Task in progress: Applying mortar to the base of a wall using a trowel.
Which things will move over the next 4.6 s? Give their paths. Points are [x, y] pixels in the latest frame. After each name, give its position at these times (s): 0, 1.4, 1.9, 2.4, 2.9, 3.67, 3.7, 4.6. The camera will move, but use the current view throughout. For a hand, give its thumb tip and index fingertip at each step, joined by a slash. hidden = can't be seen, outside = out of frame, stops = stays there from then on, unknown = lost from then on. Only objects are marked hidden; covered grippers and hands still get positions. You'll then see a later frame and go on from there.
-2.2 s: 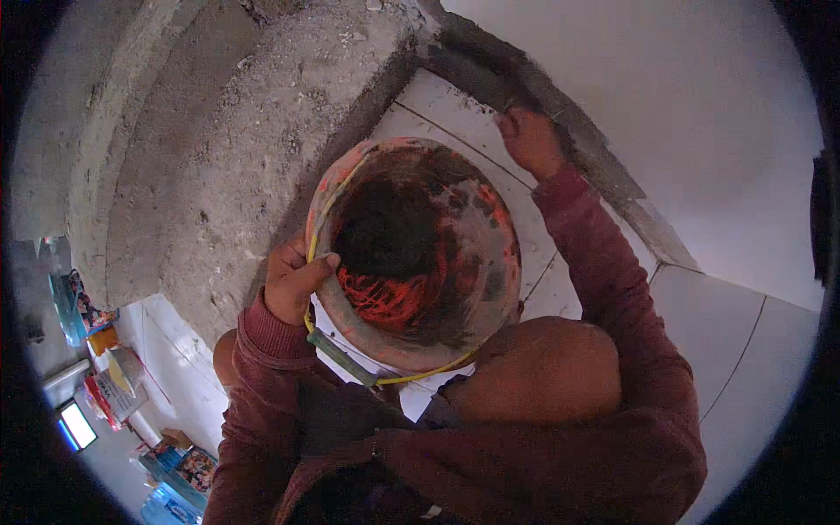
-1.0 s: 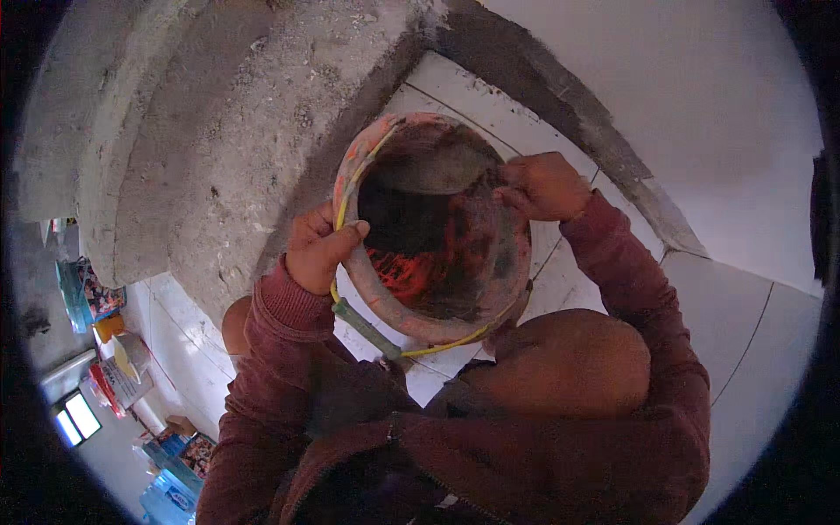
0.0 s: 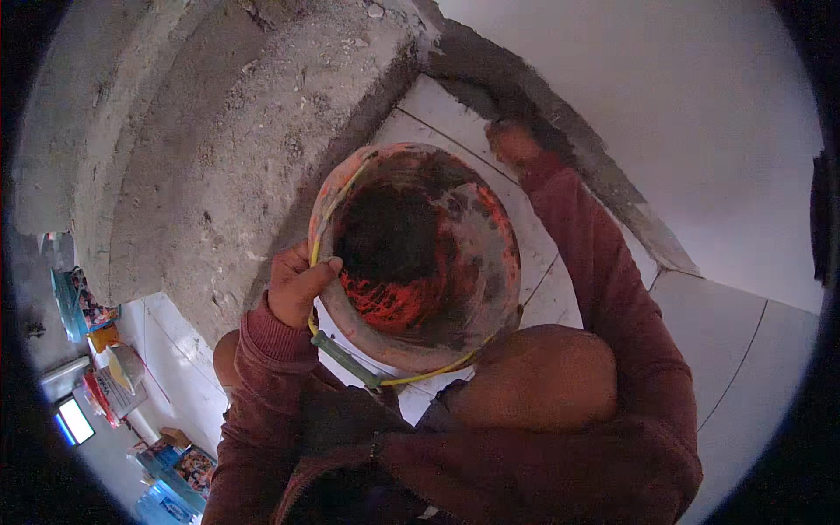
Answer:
orange mortar bucket with yellow handle: [415, 257] [411, 257] [417, 254] [425, 253] [439, 264] [448, 288] [448, 290] [459, 291]
trowel with wooden handle: [480, 104] [481, 103] [510, 134] [548, 158] [533, 223] [519, 224] [521, 223] [527, 249]
left hand: [336, 260]/[340, 253] [332, 260]/[340, 246] [337, 256]/[341, 246] [344, 241]/[348, 231] [376, 245]/[376, 242] [387, 295]/[400, 283] [389, 300]/[401, 288] [411, 298]/[411, 288]
right hand: [488, 136]/[496, 140] [485, 132]/[498, 136] [526, 160]/[534, 166] [560, 192]/[567, 192] [561, 263]/[572, 254] [554, 253]/[565, 244] [554, 251]/[565, 241] [554, 278]/[561, 264]

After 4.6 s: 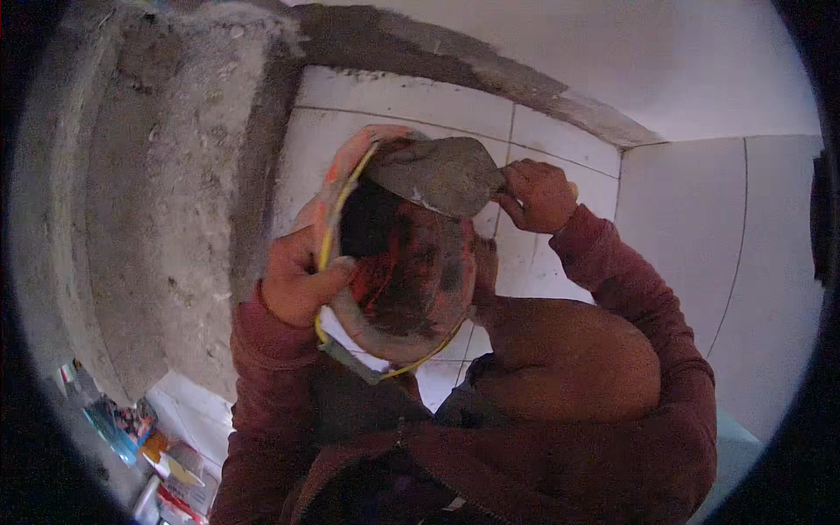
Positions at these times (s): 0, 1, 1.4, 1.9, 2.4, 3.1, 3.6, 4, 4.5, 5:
trowel with wooden handle: [462, 179] [539, 98] [436, 197] [417, 179] [497, 136] [532, 98] [539, 94] [544, 106] [507, 86] [495, 75]
left hand: [347, 269]/[347, 260] [322, 257]/[323, 248] [335, 257]/[339, 242] [351, 269]/[352, 258] [323, 254]/[323, 241] [324, 256]/[326, 246] [330, 243]/[330, 236] [322, 258]/[321, 251] stops
right hand: [502, 196]/[504, 180] [561, 116]/[573, 121] [463, 216]/[472, 208] [450, 199]/[451, 175] [522, 169]/[528, 160] [546, 121]/[555, 121] [556, 115]/[566, 115] [565, 124]/[574, 123] [523, 109]/[536, 107] [511, 110]/[521, 111]

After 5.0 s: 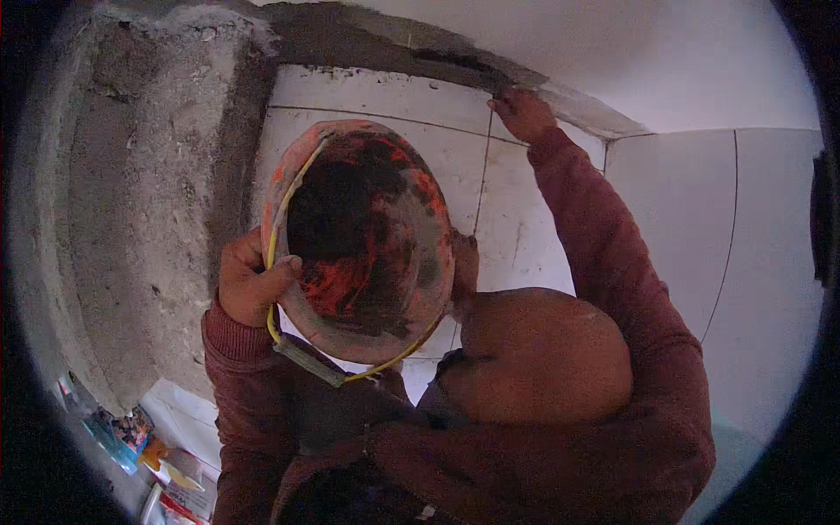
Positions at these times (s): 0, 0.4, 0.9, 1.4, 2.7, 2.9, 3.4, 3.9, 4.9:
orange mortar bucket with yellow handle: [357, 241] [351, 243] [352, 239] [346, 239] [342, 238] [357, 233] [367, 245] [367, 228] [368, 218]
trowel with wooden handle: [475, 68] [470, 82] [464, 78] [448, 70] [443, 119] [411, 196] [408, 189] [489, 179] [524, 107]
left hand: [294, 263]/[294, 255] [288, 271]/[290, 254] [287, 269]/[285, 263] [281, 268]/[278, 256] [278, 268]/[280, 253] [298, 256]/[300, 243] [322, 272]/[317, 266] [285, 239]/[281, 238] [273, 228]/[274, 213]
right hand: [491, 104]/[502, 105] [484, 106]/[498, 115] [480, 107]/[493, 104] [459, 97]/[470, 94] [477, 141]/[486, 142] [447, 219]/[449, 208] [449, 212]/[451, 190] [519, 213]/[522, 196] [540, 140]/[545, 136]

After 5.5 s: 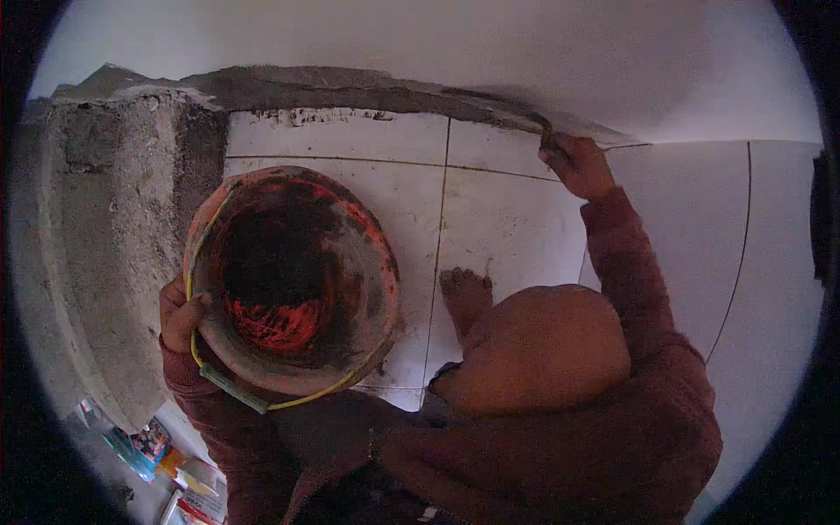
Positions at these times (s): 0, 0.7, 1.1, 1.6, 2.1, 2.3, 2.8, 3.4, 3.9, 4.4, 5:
trowel with wooden handle: [524, 113] [470, 131] [487, 113] [466, 134] [456, 108] [479, 133] [474, 126] [502, 119] [478, 124] [417, 124] [356, 229]
left hand: [202, 297]/[204, 281] [201, 298]/[204, 287] [203, 301]/[206, 287] [201, 298]/[204, 279] [207, 287]/[206, 278] [196, 294]/[191, 293] [196, 289]/[197, 267] [201, 290]/[202, 276] [198, 291]/[200, 273] [202, 289]/[210, 260] [227, 291]/[220, 294]
right hand: [541, 155]/[549, 155] [493, 162]/[499, 155] [506, 153]/[512, 148] [490, 167]/[497, 160] [475, 161]/[483, 154] [504, 168]/[510, 159] [495, 159]/[504, 153] [524, 157]/[534, 153] [498, 159]/[508, 155] [440, 156]/[451, 149] [400, 241]/[406, 226]

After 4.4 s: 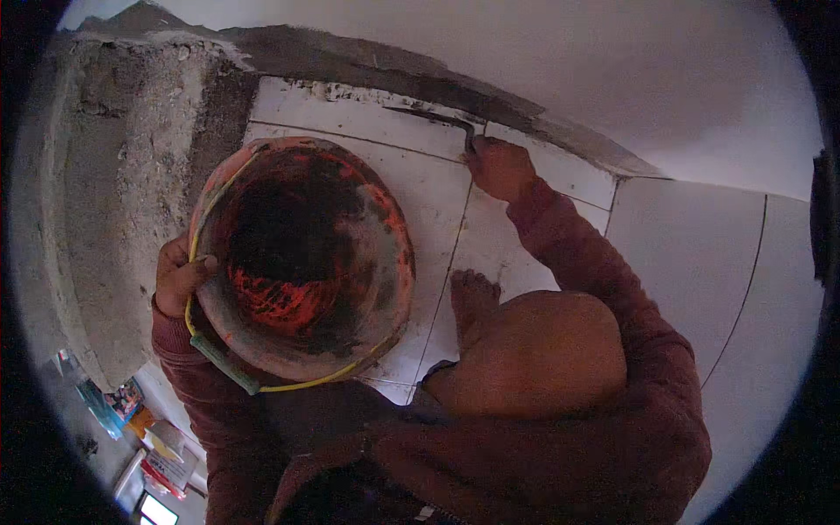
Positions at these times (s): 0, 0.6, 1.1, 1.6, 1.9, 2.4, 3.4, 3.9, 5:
orange mortar bucket with yellow handle: [302, 259] [304, 266] [318, 267] [322, 259] [313, 258] [310, 265] stops
trowel with wooden handle: [449, 121] [376, 218] [367, 216] [381, 208] [525, 194] [588, 149] [572, 141] [562, 155] [555, 135]
left hand: [209, 263]/[220, 233] [236, 268]/[229, 271] [285, 288]/[280, 279] [251, 265]/[259, 249] [233, 258]/[227, 254] [234, 267]/[231, 259] [224, 263]/[231, 238] [224, 263]/[217, 261] [218, 256]/[215, 253]
right hand: [468, 156]/[479, 151] [420, 236]/[427, 223] [408, 235]/[414, 224] [426, 225]/[427, 202] [548, 230]/[555, 219] [608, 187]/[616, 182] [594, 172]/[602, 168] [575, 190]/[582, 184] [571, 176]/[578, 172]

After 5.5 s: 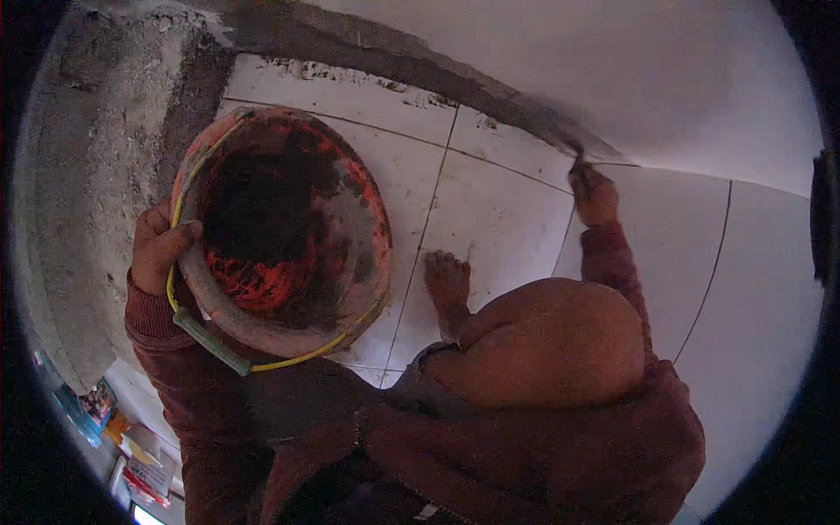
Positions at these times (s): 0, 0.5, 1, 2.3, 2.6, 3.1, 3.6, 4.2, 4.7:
orange mortar bucket with yellow handle: [282, 232] [280, 233] [280, 234] [269, 254] [264, 265] [287, 268] [272, 238] [273, 192] [244, 177]
trowel with wooden handle: [564, 138] [528, 127] [542, 133] [366, 208] [361, 248] [325, 254] [454, 246] [504, 155] [489, 116]
left hand: [191, 228]/[194, 212] [190, 230]/[199, 212] [187, 230]/[191, 215] [214, 261]/[213, 253] [213, 284]/[214, 275] [228, 279]/[222, 277] [173, 249]/[178, 246] [190, 167]/[194, 162] [158, 174]/[162, 163]
right hand: [572, 176]/[577, 170] [534, 162]/[539, 157] [554, 165]/[554, 163] [453, 204]/[444, 190] [401, 245]/[400, 239] [329, 253]/[330, 266] [498, 282]/[474, 297] [486, 177]/[476, 177] [462, 122]/[467, 121]

